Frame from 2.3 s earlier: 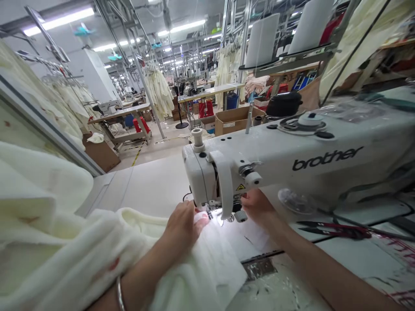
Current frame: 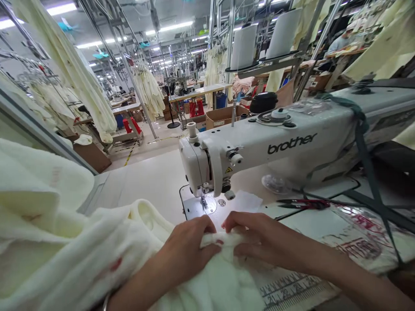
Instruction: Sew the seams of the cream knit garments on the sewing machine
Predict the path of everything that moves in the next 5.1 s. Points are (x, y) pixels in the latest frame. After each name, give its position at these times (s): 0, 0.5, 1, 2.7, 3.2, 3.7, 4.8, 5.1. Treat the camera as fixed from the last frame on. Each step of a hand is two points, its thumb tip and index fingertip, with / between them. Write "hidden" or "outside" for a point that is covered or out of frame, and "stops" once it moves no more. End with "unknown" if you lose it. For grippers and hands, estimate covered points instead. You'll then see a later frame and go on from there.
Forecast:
cream knit garment with pink print: (107, 251) (114, 247) (118, 243) (102, 244) (102, 242) (104, 236) stops
left hand: (216, 245)/(213, 237) (229, 239)/(223, 240) (228, 232)/(224, 242) (200, 206)/(201, 211) (198, 202)/(199, 202) (197, 201)/(195, 202) (197, 201)/(197, 201) (195, 199)/(196, 197)
right hand: (238, 241)/(229, 234) (246, 233)/(242, 232) (235, 228)/(237, 228) unknown

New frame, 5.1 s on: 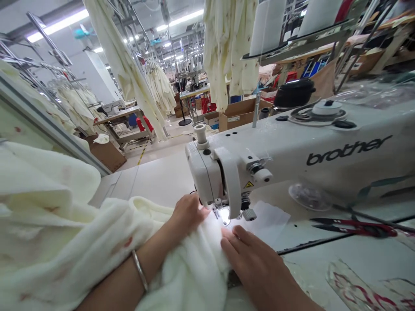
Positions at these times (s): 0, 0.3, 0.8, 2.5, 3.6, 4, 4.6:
cream knit garment with pink print: (110, 238) (107, 242) (54, 288) hidden hidden hidden hidden
left hand: (205, 207)/(206, 205) (196, 203)/(200, 200) (191, 212)/(191, 219) unknown
right hand: (237, 246)/(221, 249) (227, 244)/(214, 235) (224, 268)/(201, 249) unknown

